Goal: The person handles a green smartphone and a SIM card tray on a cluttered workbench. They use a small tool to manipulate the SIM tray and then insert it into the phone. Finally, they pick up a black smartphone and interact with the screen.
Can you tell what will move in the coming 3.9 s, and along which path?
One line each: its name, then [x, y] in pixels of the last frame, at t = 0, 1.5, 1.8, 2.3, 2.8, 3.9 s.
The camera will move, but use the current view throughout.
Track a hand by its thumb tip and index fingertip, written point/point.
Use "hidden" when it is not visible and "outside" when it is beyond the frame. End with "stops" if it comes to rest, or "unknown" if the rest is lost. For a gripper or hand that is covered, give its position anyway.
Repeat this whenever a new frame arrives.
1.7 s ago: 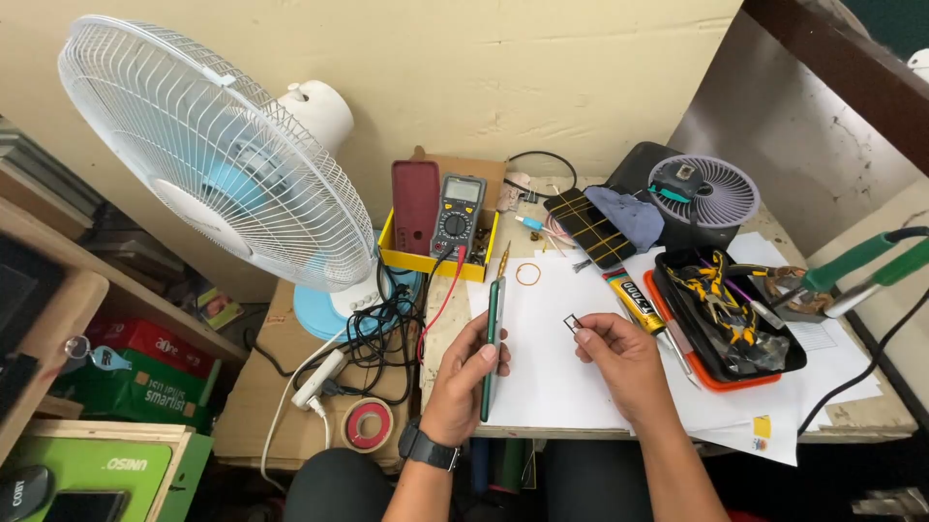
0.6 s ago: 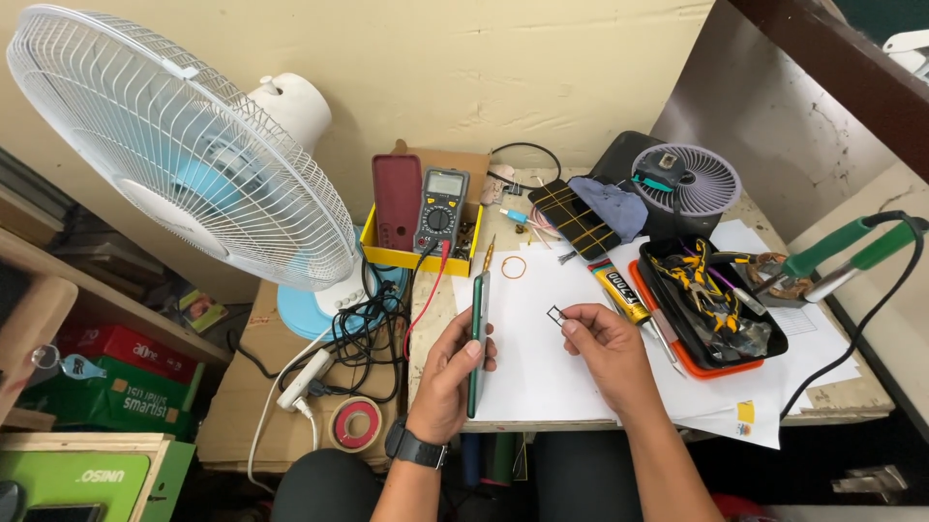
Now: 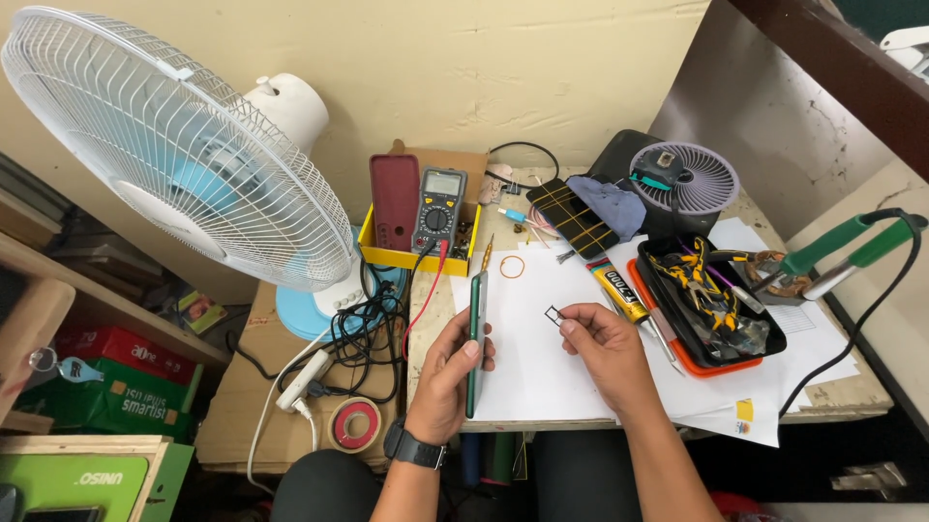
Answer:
SIM card tray: [553, 315] [553, 316] [542, 323] [524, 335] stops
left hand: [477, 344]/[484, 308] [483, 349]/[474, 299] [443, 330]/[484, 317] [469, 331]/[485, 311] [483, 336]/[494, 314] [490, 334]/[459, 294]
right hand: [564, 324]/[560, 317] [560, 327]/[558, 323] [560, 328]/[549, 321] [634, 313]/[624, 297] [639, 327]/[618, 300] [684, 315]/[693, 301]

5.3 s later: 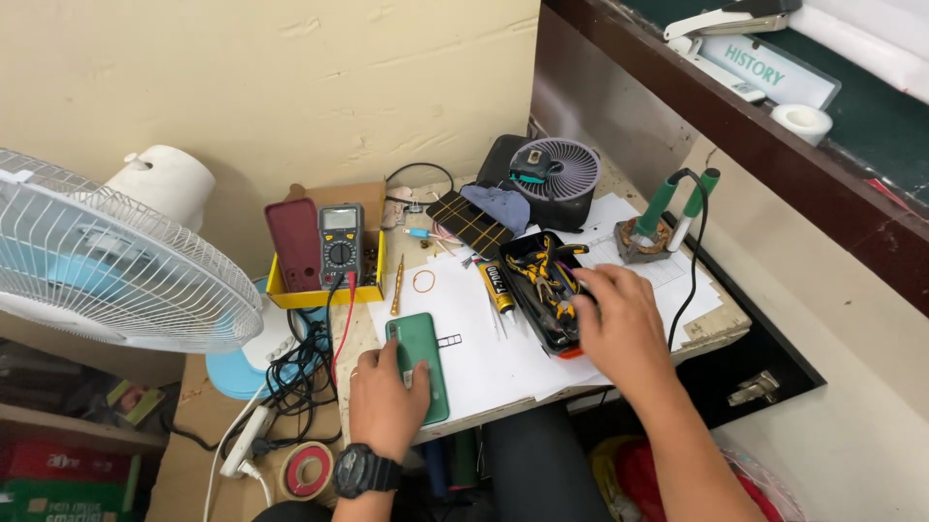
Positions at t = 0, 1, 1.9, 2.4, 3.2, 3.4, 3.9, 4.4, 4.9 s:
silver craft knife handle: [534, 308] [534, 308] [534, 308] [534, 308] [510, 298] [510, 296] [507, 302] [503, 306] [555, 275]
left hand: [421, 363]/[394, 339] [553, 360]/[547, 330] [536, 358]/[534, 332] [507, 350]/[509, 329] [477, 340]/[487, 333] [482, 341]/[488, 334] [479, 336]/[487, 346] [483, 339]/[488, 332] [494, 342]/[505, 332]
right hand: [580, 299]/[577, 271] [625, 302]/[617, 292] [607, 310]/[598, 293] [634, 316]/[624, 301] [507, 335]/[511, 320] [518, 329]/[516, 318] [516, 336]/[510, 324] [523, 344]/[525, 339] [556, 315]/[548, 290]

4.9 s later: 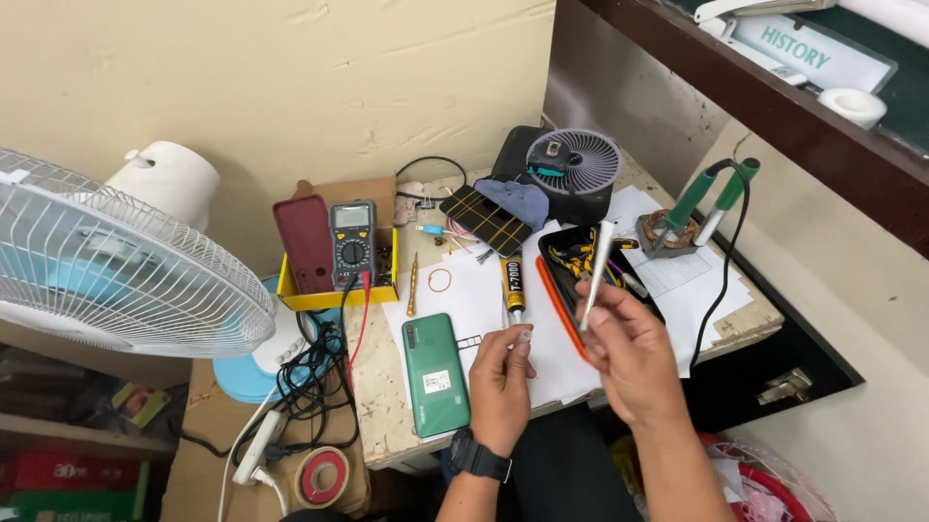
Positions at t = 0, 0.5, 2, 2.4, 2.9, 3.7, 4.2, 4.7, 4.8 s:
silver craft knife handle: [597, 274] [582, 308] [568, 318] [614, 258] [568, 267] hidden hidden hidden hidden
yellow and black pliers: hidden hidden hidden hidden hidden [611, 291] [605, 290] [680, 294] [640, 279]
left hand: [521, 343]/[532, 332] [525, 345]/[536, 327] [541, 353]/[543, 331] stops
right hand: [589, 315]/[578, 288] [562, 326]/[559, 318] [551, 344]/[548, 339] [611, 284]/[605, 276] [583, 303]/[584, 298] [646, 276]/[629, 267] [600, 307]/[599, 272] [675, 299]/[663, 278] [647, 293]/[638, 272]

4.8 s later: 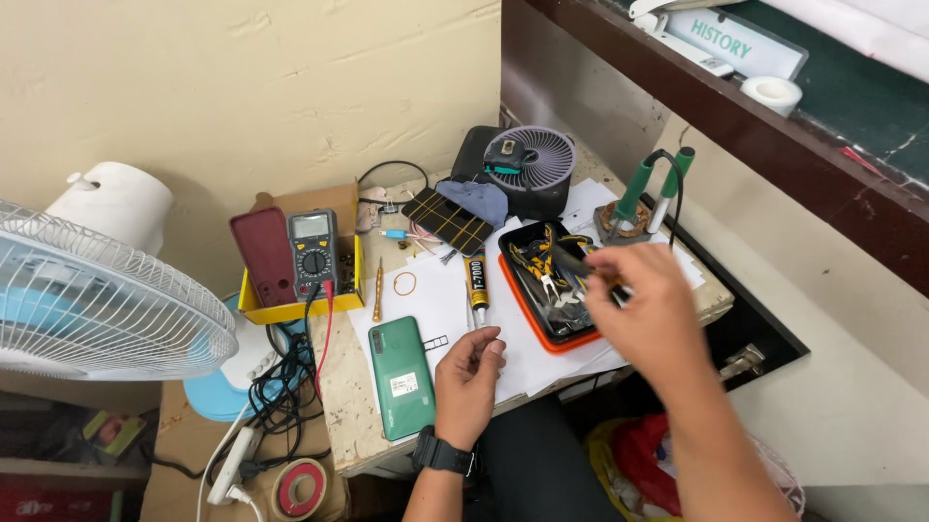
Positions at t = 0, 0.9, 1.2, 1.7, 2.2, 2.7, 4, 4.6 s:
yellow and black pliers: [588, 270] [542, 274] [542, 274] hidden hidden hidden hidden hidden
yellow and black cutters: [552, 245] [554, 243] [551, 250] [567, 206] [550, 256] [552, 256] [542, 265] hidden
right hand: [594, 283]/[584, 263] [586, 254]/[572, 236] [564, 250]/[571, 239] [592, 219]/[599, 208] [565, 260]/[580, 257] [573, 259]/[576, 248] [534, 281]/[522, 272] [522, 272]/[522, 248]

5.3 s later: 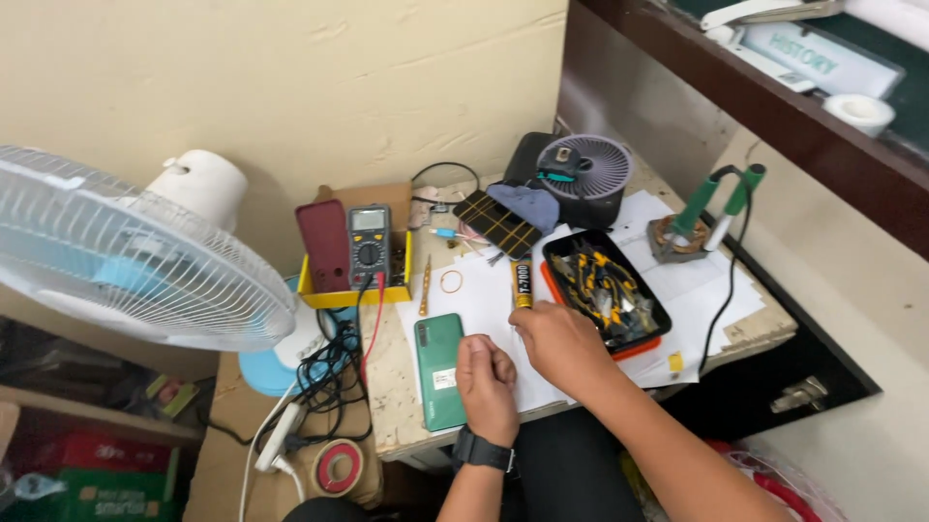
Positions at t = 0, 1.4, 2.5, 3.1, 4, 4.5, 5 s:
small metal blade: [495, 258] [464, 238] [536, 328] [524, 333] [531, 345] [530, 338] [551, 330]
left hand: [475, 340]/[494, 357] [503, 338]/[516, 341] [534, 351]/[507, 316] [517, 346]/[524, 342] [532, 351]/[533, 340] [527, 349]/[535, 342] [531, 352]/[537, 350]
right hand: [523, 328]/[518, 330] [485, 264]/[478, 262] [541, 321]/[541, 314] [536, 334]/[533, 316] [542, 333]/[538, 325] [537, 334]/[535, 321] [551, 328]/[548, 318]

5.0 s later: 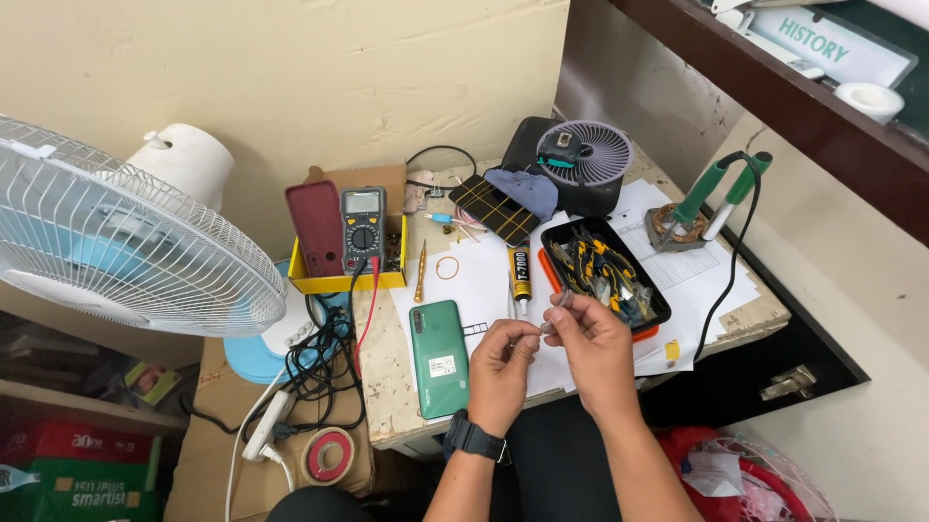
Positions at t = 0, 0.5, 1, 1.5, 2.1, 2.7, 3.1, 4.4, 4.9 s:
small metal blade: [556, 312] [549, 313] [551, 313] [636, 273] hidden hidden hidden hidden hidden
left hand: [533, 335]/[540, 333] [532, 334]/[537, 327] [541, 338]/[545, 327] [534, 333]/[540, 324] [534, 333]/[540, 325] [521, 345]/[534, 323] [519, 345]/[531, 319] [522, 346]/[534, 324] [373, 370]/[372, 347]
right hand: [554, 310]/[550, 300] [548, 318]/[542, 304] [549, 320]/[546, 304] [638, 273]/[638, 265] [645, 291]/[635, 276] [535, 347]/[521, 339] [533, 347]/[519, 339] [540, 347]/[525, 340] [510, 358]/[506, 349]

